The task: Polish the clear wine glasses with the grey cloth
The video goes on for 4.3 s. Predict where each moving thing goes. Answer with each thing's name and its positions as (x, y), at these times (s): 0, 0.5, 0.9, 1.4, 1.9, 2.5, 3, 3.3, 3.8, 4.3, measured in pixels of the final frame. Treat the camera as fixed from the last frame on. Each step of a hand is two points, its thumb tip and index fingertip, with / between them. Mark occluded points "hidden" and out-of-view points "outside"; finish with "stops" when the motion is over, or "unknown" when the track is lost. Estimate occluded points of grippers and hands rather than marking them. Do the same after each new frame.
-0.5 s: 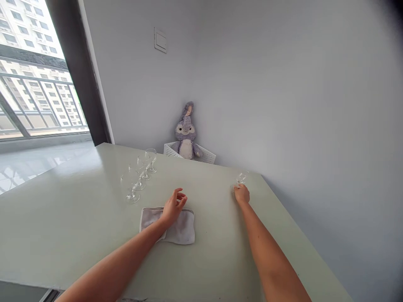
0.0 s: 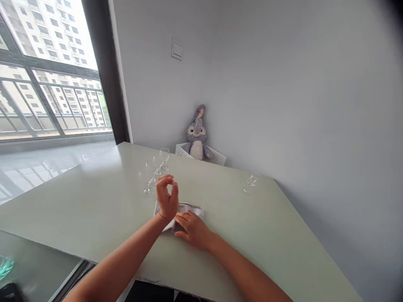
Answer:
grey cloth: (181, 216) (200, 210) (215, 206) (201, 222) (207, 219) (210, 224) (206, 217) (223, 198) (209, 195) (210, 198)
clear wine glass: (145, 182) (147, 181) (189, 183) (201, 198) (203, 198) (202, 207) (203, 204) (198, 197) (202, 199) (207, 198)
left hand: (174, 184)/(169, 181) (157, 183)/(146, 179) (189, 189)/(186, 179) (194, 199)/(200, 189) (202, 203)/(199, 196) (201, 207)/(202, 209) (202, 208)/(199, 208) (198, 199)/(195, 204) (194, 205)/(197, 205) (201, 202)/(203, 190)

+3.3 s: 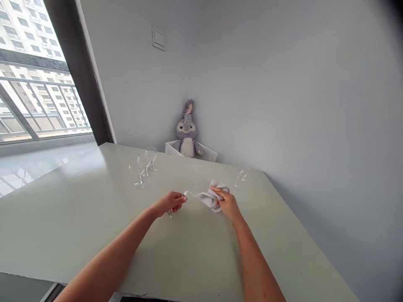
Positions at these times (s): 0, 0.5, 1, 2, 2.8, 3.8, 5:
grey cloth: (213, 196) (199, 195) (201, 198) (191, 217) (177, 226) (182, 227) (182, 225)
clear wine glass: (187, 198) (191, 200) (196, 198) (183, 195) (168, 185) (232, 175) (238, 178)
left hand: (187, 200)/(185, 205) (184, 207)/(188, 206) (191, 203)/(193, 190) (189, 195)/(188, 189) (172, 182)/(163, 174) (190, 197)/(190, 193) (147, 173)/(130, 170)
right hand: (214, 200)/(208, 191) (192, 206)/(184, 202) (210, 191)/(205, 191) (189, 203)/(187, 202) (184, 211)/(180, 205) (227, 180)/(227, 182) (180, 215)/(179, 221)

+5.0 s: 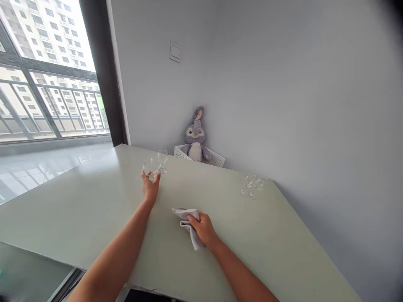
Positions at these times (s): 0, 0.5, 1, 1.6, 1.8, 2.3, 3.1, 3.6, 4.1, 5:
grey cloth: (190, 226) (210, 218) (203, 219) (204, 219) (207, 212) (206, 214) (206, 212) (206, 212) (207, 213) (214, 222)
clear wine glass: (150, 174) (191, 190) (203, 205) (201, 208) (202, 203) (203, 204) (203, 203) (203, 203) (202, 205) (203, 217)
left hand: (159, 173)/(144, 169) (192, 194)/(186, 179) (197, 205)/(205, 194) (200, 213)/(199, 208) (198, 207)/(200, 200) (200, 207)/(204, 200) (199, 205)/(204, 196) (201, 206)/(201, 199) (201, 208)/(198, 204) (203, 213)/(202, 222)
right hand: (189, 216)/(187, 221) (224, 197)/(217, 197) (200, 213)/(198, 209) (204, 213)/(202, 216) (208, 208)/(204, 209) (206, 211)/(206, 212) (205, 209)/(203, 212) (205, 212)/(204, 215) (206, 215)/(206, 215) (215, 223)/(211, 221)

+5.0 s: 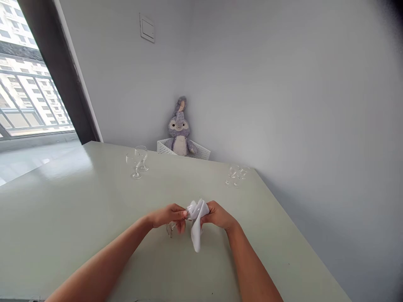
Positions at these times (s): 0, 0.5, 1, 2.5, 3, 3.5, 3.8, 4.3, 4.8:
grey cloth: (198, 220) (188, 212) (209, 189) (179, 224) (190, 198) (197, 197) (182, 216) (182, 220) (182, 220)
clear wine glass: (187, 216) (185, 204) (179, 192) (178, 201) (178, 196) (181, 196) (172, 187) (188, 206) (219, 180)
left hand: (187, 212)/(187, 221) (182, 208)/(182, 206) (176, 193)/(182, 198) (180, 197)/(185, 190) (183, 196)/(177, 186) (183, 200)/(176, 186) (175, 191)/(166, 177) (192, 214)/(188, 189) (190, 217)/(194, 203)
right hand: (199, 221)/(195, 220) (188, 215)/(185, 213) (210, 194)/(207, 186) (184, 208)/(180, 212) (193, 207)/(187, 197) (202, 194)/(197, 197) (187, 205)/(182, 213) (190, 210)/(186, 205) (214, 182)/(212, 182)

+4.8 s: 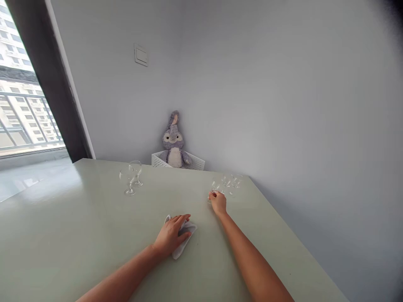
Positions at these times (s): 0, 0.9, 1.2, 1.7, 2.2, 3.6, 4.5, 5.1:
grey cloth: (183, 236) (183, 236) (178, 237) (180, 238) (199, 217) (184, 250) (190, 248) (196, 227)
clear wine glass: (127, 182) (127, 182) (127, 185) (143, 199) (174, 204) (174, 235) (186, 225) (175, 229)
left hand: (187, 233)/(191, 217) (136, 193)/(122, 192) (138, 185)/(120, 182) (150, 199)/(146, 197) (171, 211)/(171, 209) (176, 235)/(172, 238) (179, 224)/(184, 214) (171, 220)/(175, 230)
right hand: (211, 193)/(209, 194) (200, 206)/(197, 207) (185, 218)/(187, 212) (188, 221)/(185, 219) (208, 213)/(208, 211) (185, 241)/(183, 234) (190, 223)/(188, 223) (196, 225)/(187, 217)

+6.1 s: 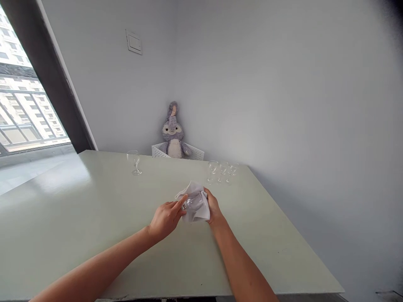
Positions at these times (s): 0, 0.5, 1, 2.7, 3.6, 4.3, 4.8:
grey cloth: (196, 204) (189, 198) (181, 212) (172, 220) (182, 215) (172, 210) (174, 216)
clear wine glass: (190, 203) (189, 191) (173, 198) (159, 198) (212, 180) (208, 179) (208, 179)
left hand: (183, 210)/(188, 196) (182, 209)/(183, 187) (176, 196)/(179, 191) (172, 201)/(156, 187) (181, 210)/(181, 193) (147, 185)/(146, 184) (142, 162)/(127, 159)
right hand: (204, 186)/(195, 194) (183, 200)/(180, 195) (177, 211)/(176, 213) (170, 221)/(173, 206) (213, 185)/(211, 186) (168, 209)/(176, 194) (174, 205)/(177, 203)

